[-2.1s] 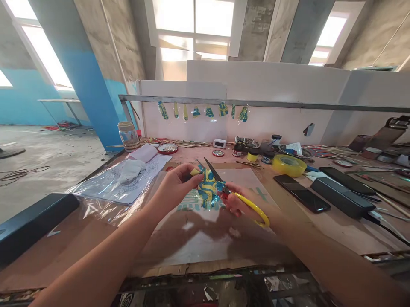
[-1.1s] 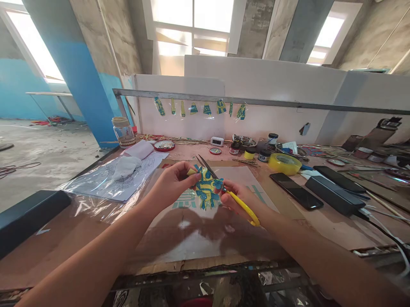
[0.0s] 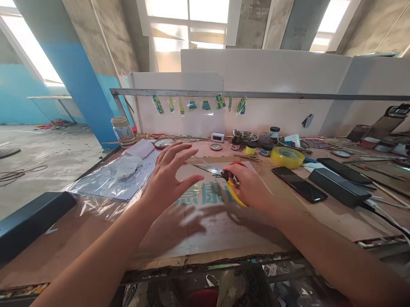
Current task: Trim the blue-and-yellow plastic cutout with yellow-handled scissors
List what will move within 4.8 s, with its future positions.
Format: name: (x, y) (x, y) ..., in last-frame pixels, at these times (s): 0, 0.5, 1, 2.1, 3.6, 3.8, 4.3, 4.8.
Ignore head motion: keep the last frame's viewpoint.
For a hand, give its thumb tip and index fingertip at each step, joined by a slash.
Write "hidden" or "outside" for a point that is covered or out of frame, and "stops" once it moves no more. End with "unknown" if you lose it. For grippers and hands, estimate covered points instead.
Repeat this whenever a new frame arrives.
yellow-and-red handled scissors: (225, 177) (222, 178) hidden (235, 160) (220, 175) (217, 179) (218, 179) (220, 176)
blue-and-yellow plastic cutout: hidden hidden (224, 167) (216, 164) (188, 134) (191, 136) (190, 137) (193, 142)
left hand: (202, 174)/(198, 152) (189, 161)/(189, 165) (200, 187)/(191, 190) (198, 166)/(195, 170) (190, 145)/(185, 151) (190, 145)/(186, 153) (191, 145)/(185, 154) (198, 151)/(191, 161)

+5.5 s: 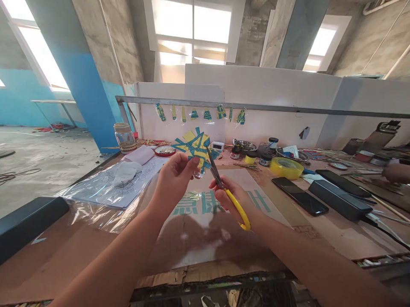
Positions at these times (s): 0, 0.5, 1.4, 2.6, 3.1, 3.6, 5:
right hand: (211, 190)/(212, 190) (208, 195)/(210, 193) (216, 197)/(209, 193) (210, 195)/(210, 195) (212, 192)/(210, 193) (213, 194)/(210, 193) (208, 195)/(208, 192)

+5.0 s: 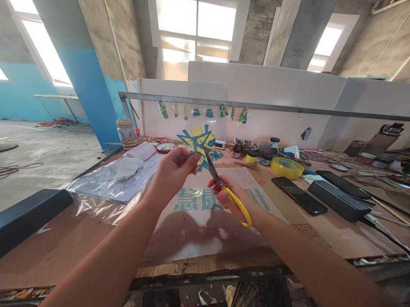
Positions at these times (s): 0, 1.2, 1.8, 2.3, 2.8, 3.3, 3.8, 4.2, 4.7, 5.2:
yellow-and-red handled scissors: (222, 185) (222, 185) (225, 183) (227, 179) stops
blue-and-yellow plastic cutout: (199, 147) (201, 148) (199, 152) (207, 157) (208, 158) (207, 158) (210, 160) (209, 161) (208, 161) (205, 163)
left hand: (205, 155)/(191, 161) (208, 156)/(194, 166) (206, 157)/(203, 166) (207, 158)/(199, 157) (206, 158)/(198, 156) (206, 158)/(200, 157) (206, 163)/(201, 162) (205, 162)/(198, 162) (206, 164)/(198, 162) (205, 156)/(195, 159)
right hand: (208, 191)/(209, 189) (212, 189)/(212, 188) (227, 187)/(213, 186) (225, 183)/(215, 185) (224, 185)/(216, 185) (222, 181)/(216, 184) unknown

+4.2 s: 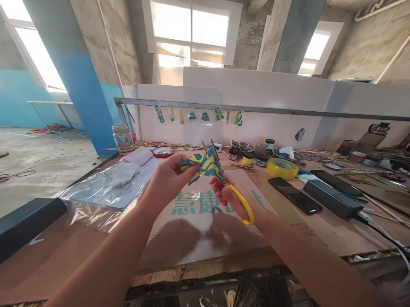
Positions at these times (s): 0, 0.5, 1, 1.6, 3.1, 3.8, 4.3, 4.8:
yellow-and-red handled scissors: (224, 181) (224, 180) (222, 182) (221, 184) (223, 200) (223, 192) stops
blue-and-yellow plastic cutout: (204, 165) (204, 165) (200, 167) (198, 167) (210, 174) (216, 170) stops
left hand: (201, 166)/(194, 166) (202, 168)/(194, 166) (200, 160)/(191, 163) (198, 161)/(189, 156) (203, 162)/(194, 171) (206, 171)/(203, 184) stops
right hand: (221, 186)/(212, 186) (217, 183)/(212, 185) (212, 189)/(214, 188) (210, 190)/(212, 190) (207, 219)/(209, 203) (206, 199)/(203, 195) (206, 195)/(203, 197) (205, 195)/(206, 197)

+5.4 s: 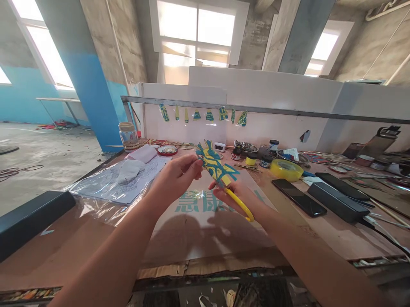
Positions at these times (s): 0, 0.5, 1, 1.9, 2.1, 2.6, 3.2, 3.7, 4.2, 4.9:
yellow-and-red handled scissors: (225, 188) (224, 189) (225, 183) (227, 174) (225, 176) (223, 178) (230, 171) (243, 168) (240, 173) (236, 172)
blue-and-yellow plastic cutout: (215, 164) (216, 175) (213, 163) hidden hidden hidden hidden (222, 171) (210, 172) (202, 159)
left hand: (203, 163)/(201, 175) (203, 171)/(199, 183) (201, 166)/(196, 178) (198, 158)/(199, 153) (200, 166)/(202, 162) (199, 169)/(200, 172) (199, 194)/(196, 197) (213, 181)/(210, 179) (212, 165)/(206, 169) (204, 157)/(198, 164)

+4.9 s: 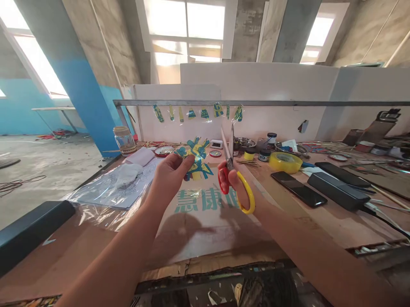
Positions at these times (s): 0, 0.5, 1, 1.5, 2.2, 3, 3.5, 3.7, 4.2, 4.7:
yellow-and-red handled scissors: (231, 169) (220, 180) (224, 181) stops
blue-and-yellow plastic cutout: (195, 159) (198, 160) (205, 166) (204, 166) (206, 167) (207, 168) (203, 169) stops
left hand: (197, 156)/(192, 164) (201, 158)/(197, 161) (208, 165)/(203, 170) (208, 165)/(201, 173) (210, 168)/(202, 174) (212, 168)/(202, 176) (206, 169)/(198, 173) stops
right hand: (218, 171)/(215, 162) (216, 188)/(209, 184) (216, 185)/(212, 183) (211, 184)/(210, 183) (210, 183)/(208, 180) unknown

